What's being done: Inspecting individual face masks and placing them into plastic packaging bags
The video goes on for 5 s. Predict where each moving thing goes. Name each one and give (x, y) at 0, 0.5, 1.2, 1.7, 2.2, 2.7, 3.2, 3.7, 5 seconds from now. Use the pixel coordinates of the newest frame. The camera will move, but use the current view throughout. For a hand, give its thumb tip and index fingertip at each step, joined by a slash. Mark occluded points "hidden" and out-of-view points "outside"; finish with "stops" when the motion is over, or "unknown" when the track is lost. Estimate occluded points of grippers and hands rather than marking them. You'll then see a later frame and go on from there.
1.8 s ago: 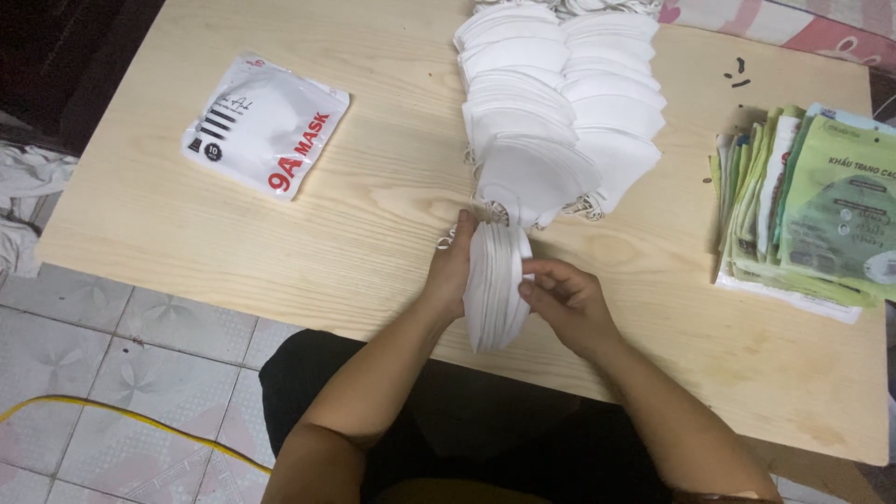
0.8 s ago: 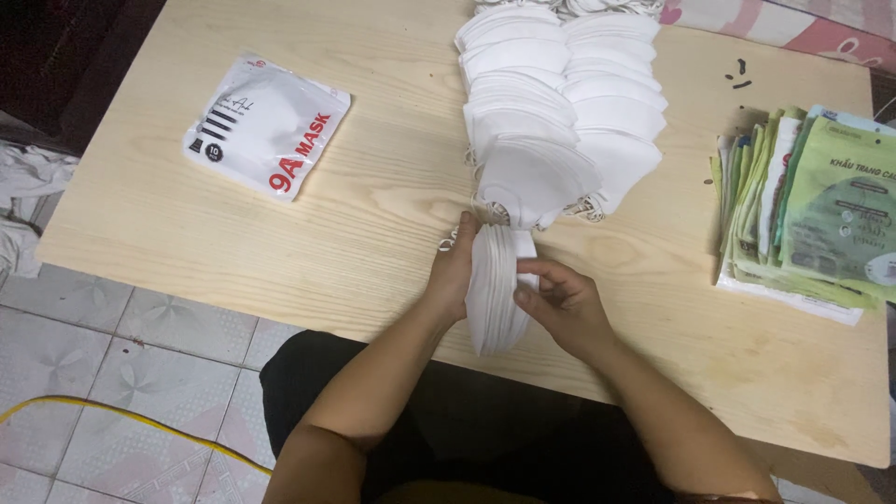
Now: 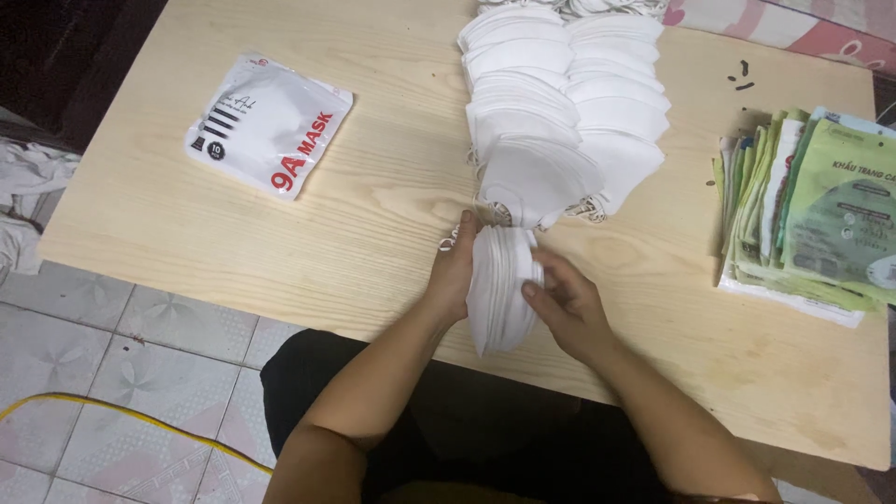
stack of white face masks: (503, 287) (505, 291) (506, 292) (506, 291) (508, 295) (507, 294) (507, 294) (503, 295) (531, 265)
left hand: (473, 197)/(477, 234) (473, 201)/(490, 238) (477, 205)/(489, 239) (477, 202)/(489, 234) (479, 207)/(497, 236) (481, 207)/(496, 231) (478, 206)/(498, 232) (509, 228)/(503, 240) (514, 277)/(515, 227)
right hand: (530, 287)/(527, 252) (532, 288)/(526, 262) (534, 282)/(523, 260) (534, 282)/(523, 258) (543, 277)/(538, 246) (532, 285)/(530, 249) (530, 288)/(529, 254) (523, 289)/(527, 247) (593, 263)/(612, 205)

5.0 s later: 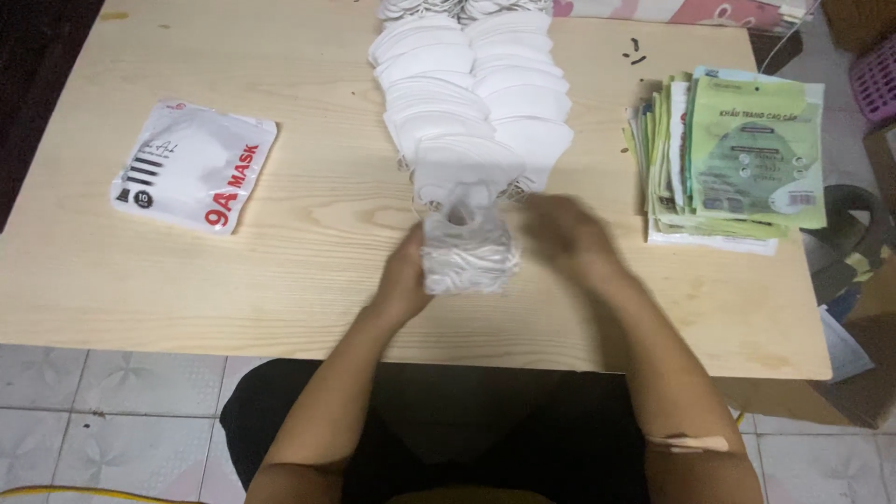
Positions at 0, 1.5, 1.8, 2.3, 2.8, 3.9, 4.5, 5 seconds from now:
stack of white face masks: (466, 252) (323, 169) (485, 257) (524, 245) (478, 264) (468, 273) (459, 283) (436, 305)
light green plastic packaging bag: (756, 151) (756, 151) (756, 151) (400, 274) (399, 279) (398, 261) (404, 267) (459, 306)
left hand: (453, 266)/(445, 219) (343, 236)/(343, 230) (459, 293)/(459, 254) (447, 289)/(436, 267) (436, 282)/(431, 268) (417, 290)/(420, 246) (442, 289)/(444, 250) (518, 339)/(511, 326)
right hand: (522, 239)/(529, 183) (435, 200)/(417, 178) (490, 271)/(481, 235) (522, 249)/(521, 215) (480, 280)/(473, 250) (465, 265)/(465, 262) (457, 279)/(456, 270) (481, 296)/(475, 280)

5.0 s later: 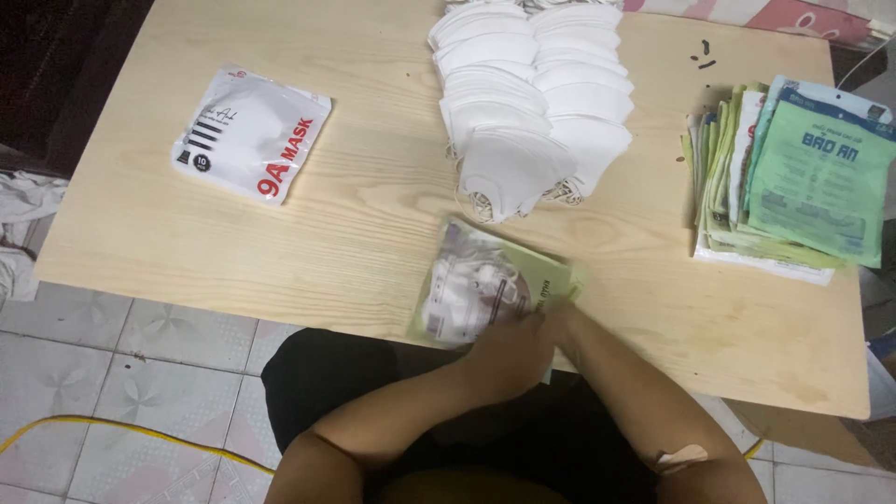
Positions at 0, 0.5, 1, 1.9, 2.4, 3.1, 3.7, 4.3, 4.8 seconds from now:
stack of white face masks: (473, 294) (494, 349) (508, 293) (534, 286) (556, 268) (523, 240) (476, 208) (330, 160) (320, 151)
light green plastic packaging bag: (490, 297) (511, 332) (526, 262) (547, 268) (580, 237) (529, 204) (482, 174) (333, 145) (322, 137)
white 9A MASK package: (252, 136) (252, 136) (252, 136) (252, 136) (252, 136) (252, 136) (252, 136) (192, 119) (199, 118)
left hand: (556, 340)/(549, 325) (509, 295)/(508, 298) (460, 226)/(476, 229) (498, 253)/(503, 244) (496, 260)/(500, 262) (503, 260)/(499, 240) (274, 167)/(280, 154) (284, 147)/(244, 123) (289, 145)/(250, 126)
right hand: (520, 291)/(514, 274) (524, 298)/(518, 280) (613, 251)/(636, 191) (583, 240)/(589, 220) (632, 215)/(635, 196) (551, 268)/(559, 235) (504, 252)/(510, 225) (339, 187)/(364, 174) (344, 185)/(390, 160)

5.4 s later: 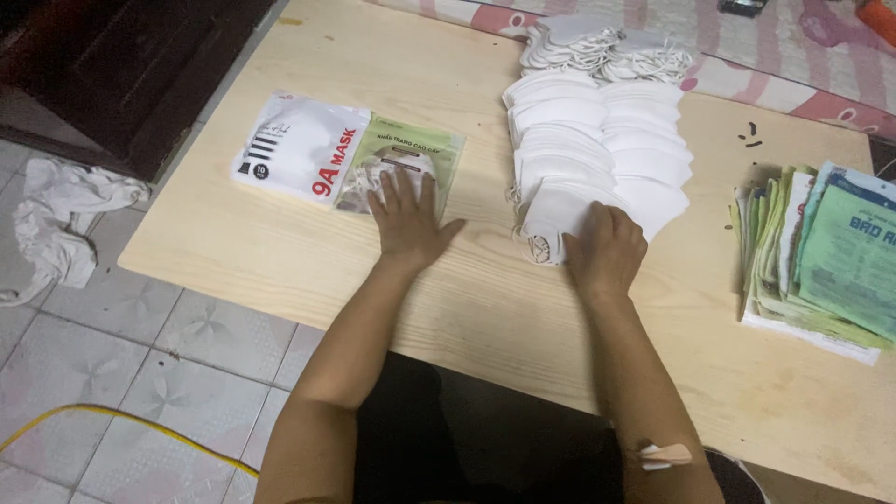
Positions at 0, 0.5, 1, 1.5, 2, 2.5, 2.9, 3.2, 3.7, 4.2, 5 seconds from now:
bunch of white face masks: (560, 224) (565, 228) (545, 274) (536, 278) (540, 266) (538, 271) (539, 274) (535, 272) (538, 268) stops
white folded face mask: hidden hidden (581, 209) (559, 216) (550, 261) hidden hidden hidden hidden hidden hidden
white folded face mask: hidden hidden hidden hidden (574, 207) (574, 207) (574, 207) (582, 221) (552, 264) hidden hidden
left hand: (464, 220)/(425, 176) (485, 230)/(457, 198) (527, 248)/(539, 235) (515, 247)/(530, 235) (512, 228)/(524, 225) (525, 242)/(533, 231) (523, 245)/(533, 235) (518, 244)/(527, 236) (512, 237)/(524, 227) (520, 238)/(529, 225) (520, 255)/(537, 243)
right hand: (573, 236)/(599, 204) (587, 228)/(592, 225) (589, 249)/(590, 241) (590, 219)/(594, 215) (571, 246)/(575, 240) (557, 252)/(561, 251) (583, 228)/(610, 200) (627, 220)/(630, 219) (571, 249)/(580, 245) (560, 251)/(567, 250) (600, 222)/(614, 208)

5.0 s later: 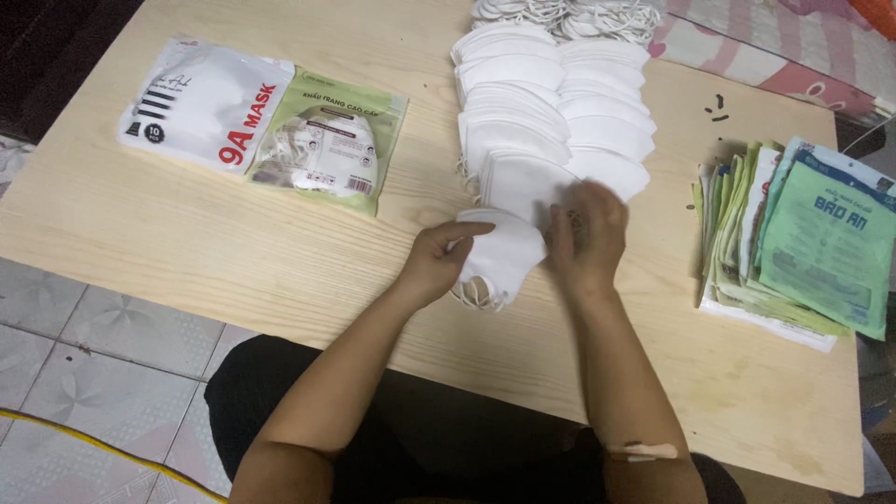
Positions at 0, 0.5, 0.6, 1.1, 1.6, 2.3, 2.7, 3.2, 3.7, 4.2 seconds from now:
bunch of white face masks: (498, 255) (493, 250) (488, 249) (493, 253) (492, 256) (479, 251) (490, 249) stops
white folded face mask: (532, 186) (547, 197) (580, 187) (497, 251) hidden hidden hidden hidden hidden hidden
white folded face mask: hidden hidden hidden (530, 186) (530, 186) (529, 225) (506, 237) (511, 236) (498, 244) hidden
left hand: (470, 241)/(490, 227) (467, 237)/(483, 221) (465, 235)/(480, 219) (471, 223)/(479, 225) (470, 225)/(478, 226) (450, 214)/(466, 219) (448, 207)/(471, 214) (457, 213)/(475, 220) (450, 207)/(477, 215) (464, 223)/(475, 222)
right hand: (560, 204)/(575, 187) (596, 196)/(601, 196) (626, 196)/(638, 199) (527, 234)/(538, 229) (549, 217)/(584, 183) (578, 216)/(587, 202) (549, 228)/(555, 217) (558, 219)/(562, 212) (539, 229)/(543, 225) (543, 219)/(578, 189)

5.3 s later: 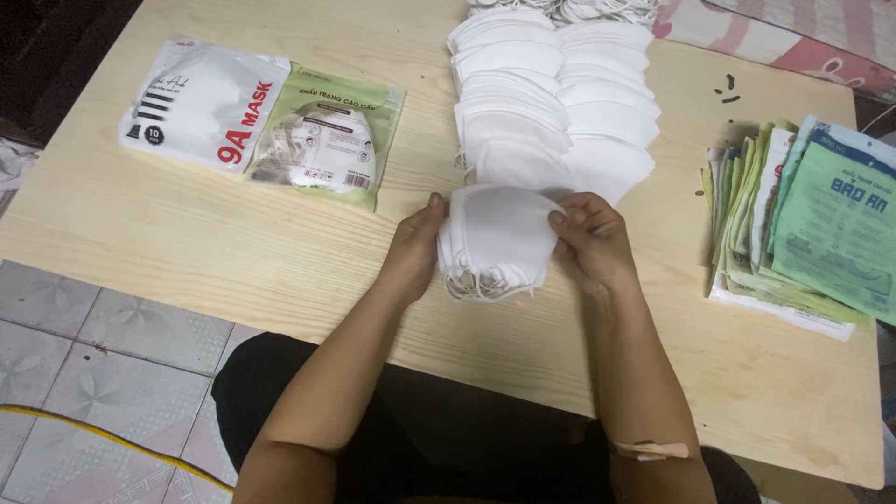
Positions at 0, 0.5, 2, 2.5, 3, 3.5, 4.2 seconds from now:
white folded face mask: (507, 234) (532, 227) (493, 239) hidden hidden hidden hidden
white folded face mask: hidden hidden (521, 168) (518, 183) (572, 186) (487, 234) hidden
white folded face mask: hidden hidden hidden hidden hidden (515, 162) (584, 172)
left hand: (440, 195)/(468, 201) (446, 205)/(464, 211) (457, 214)/(465, 212) (459, 223)/(475, 214) (450, 221)/(467, 210) (449, 209)/(460, 205) (448, 213)/(460, 214)
right hand: (553, 216)/(561, 207) (573, 207)/(581, 199) (550, 205)/(560, 202) (537, 216)/(562, 189) (617, 190)/(627, 189) (544, 204)/(552, 194) (646, 178)/(657, 178)

